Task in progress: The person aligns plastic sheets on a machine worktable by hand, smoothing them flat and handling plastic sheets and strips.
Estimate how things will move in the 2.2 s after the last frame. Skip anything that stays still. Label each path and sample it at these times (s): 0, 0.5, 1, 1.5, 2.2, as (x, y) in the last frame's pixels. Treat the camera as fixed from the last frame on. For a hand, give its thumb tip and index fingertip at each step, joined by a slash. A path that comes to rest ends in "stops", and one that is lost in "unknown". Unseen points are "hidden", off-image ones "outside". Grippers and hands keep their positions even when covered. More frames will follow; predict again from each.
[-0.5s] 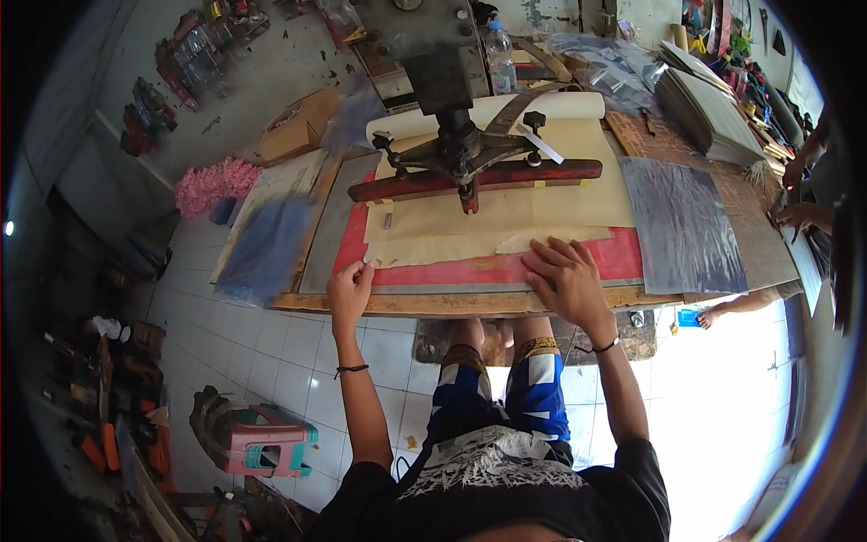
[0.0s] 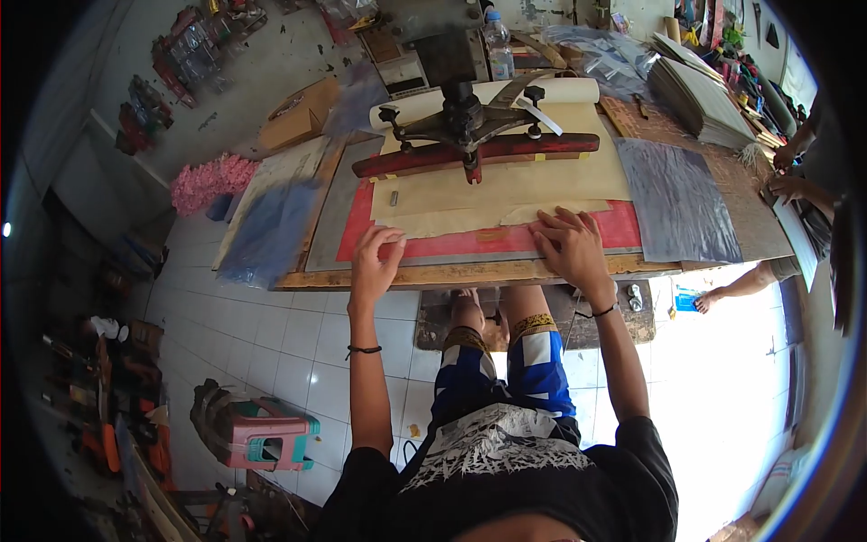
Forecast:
clear plastic sheet: (471, 241) (479, 247) (495, 244) (498, 236) (534, 233)
left hand: (403, 241)/(398, 234) (434, 260)/(431, 244) (457, 234)/(447, 210) (463, 239)/(458, 220) (524, 225)/(520, 222)
right hand: (541, 237)/(538, 227) (559, 240)/(561, 240) (541, 210)/(543, 193) (549, 211)/(547, 212) (566, 207)/(563, 202)

